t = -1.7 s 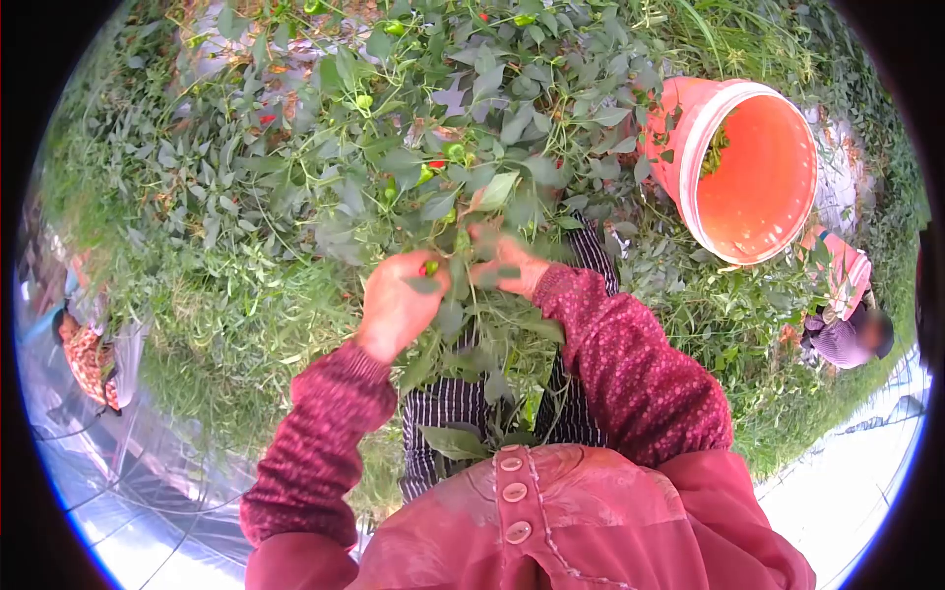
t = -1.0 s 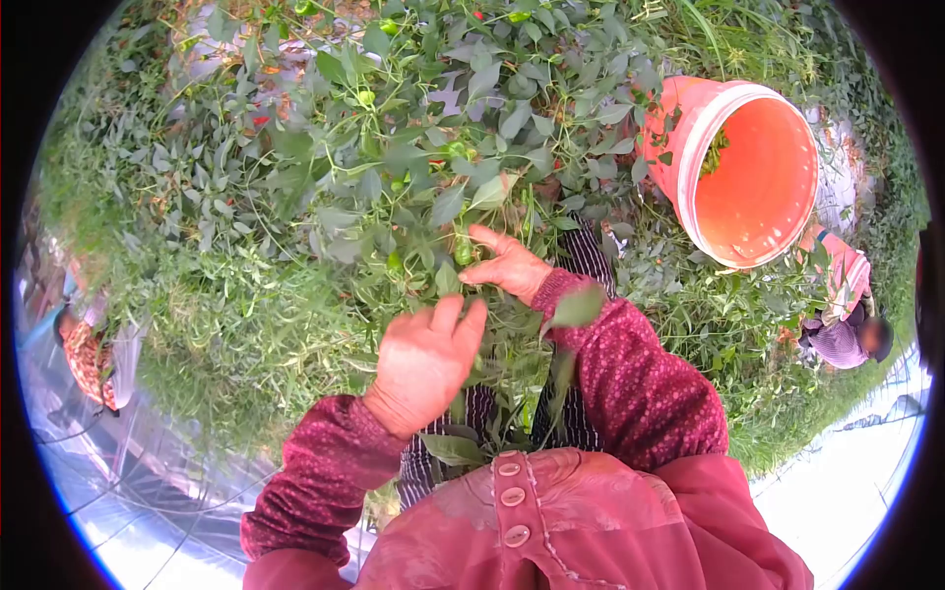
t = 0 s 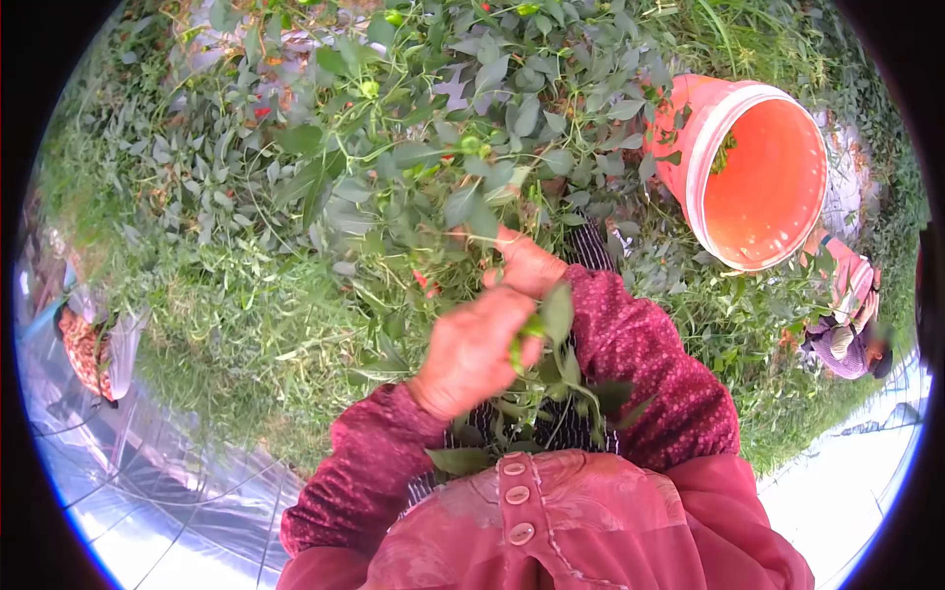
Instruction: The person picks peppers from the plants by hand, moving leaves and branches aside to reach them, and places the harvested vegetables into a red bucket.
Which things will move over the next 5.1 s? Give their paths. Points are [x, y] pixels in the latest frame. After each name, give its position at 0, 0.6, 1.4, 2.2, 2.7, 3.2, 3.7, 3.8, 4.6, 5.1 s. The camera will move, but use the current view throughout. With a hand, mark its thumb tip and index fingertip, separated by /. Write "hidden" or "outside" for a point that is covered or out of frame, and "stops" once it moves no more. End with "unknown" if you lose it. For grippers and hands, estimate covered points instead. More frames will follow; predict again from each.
leafy pepper plant branch: [480, 273] [485, 274] [472, 271] [469, 270] [466, 277] [441, 307] [431, 315] [430, 316] [439, 314] [440, 311]
handful of green peppers: [523, 344] [402, 285] [466, 412] hidden hidden hidden hidden hidden [414, 390] [374, 318]
red pepper: [447, 168] [447, 168] [447, 168] [447, 168] [447, 168] [447, 168] [447, 168] [447, 168] [447, 168] [414, 295]
left hand: [522, 329]/[520, 304] [414, 297]/[406, 269] [478, 422]/[467, 395] [529, 156]/[528, 136] [465, 318]/[465, 288] [458, 354]/[458, 327] [431, 404]/[419, 387] [427, 389]/[412, 370] [427, 402]/[427, 387] [401, 325]/[401, 310]
right hand: [480, 280]/[457, 226] [490, 268]/[483, 228] [457, 283]/[460, 246] [473, 290]/[460, 248] [466, 286]/[450, 255] [442, 301]/[450, 283] [435, 305]/[444, 296] [433, 307]/[441, 296] [443, 316]/[438, 307] [445, 319]/[443, 315]

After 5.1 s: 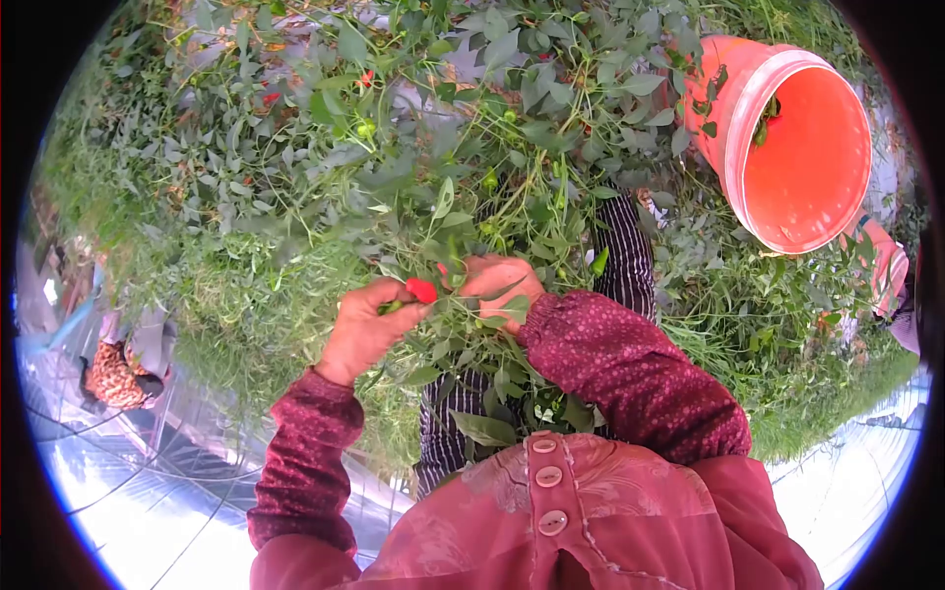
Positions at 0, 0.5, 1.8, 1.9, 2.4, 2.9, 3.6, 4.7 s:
leafy pepper plant branch: [461, 295] [463, 292] [460, 278] [457, 276] [474, 283] [490, 291] [516, 259] [505, 253]
handful of green peppers: [390, 307] [410, 342] hidden hidden hidden hidden hidden hidden
red pepper: [422, 291] [434, 332] [525, 358] [527, 372] [835, 217] hidden hidden hidden
long green pepper: [600, 263] [600, 263] [600, 263] [600, 263] [600, 263] [600, 263] [600, 263] [575, 322]
left hand: [418, 313]/[418, 297] [435, 344]/[440, 315] [454, 377]/[463, 354] [453, 388]/[457, 364] [827, 242]/[816, 217] [567, 207]/[558, 202] [554, 206]/[554, 189] [495, 204]/[490, 193]
right hand: [466, 303]/[463, 299] [473, 276]/[469, 263] [476, 302]/[464, 290] [478, 301]/[468, 291] [473, 303]/[468, 293] [475, 306]/[465, 298] [612, 273]/[615, 251] [563, 329]/[565, 310]

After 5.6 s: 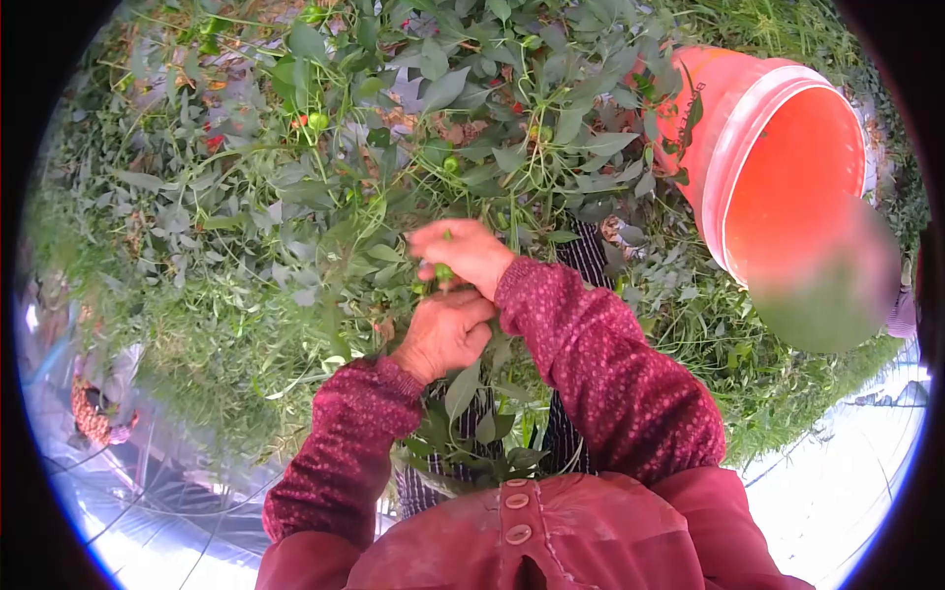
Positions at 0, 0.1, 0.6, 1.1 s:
leafy pepper plant branch: [461, 332] [460, 337] [435, 305] [423, 301]
long green pepper: [443, 273] [431, 274] [469, 279] [479, 254]
small green pepper: hidden [437, 229] [458, 236] [462, 249]
left hand: [480, 323]/[490, 312] [468, 318]/[482, 303] [427, 229]/[434, 204] [438, 262]/[443, 254]
right hand: [427, 255]/[420, 246] [436, 271]/[428, 261] [450, 255]/[438, 243] [452, 272]/[447, 252]

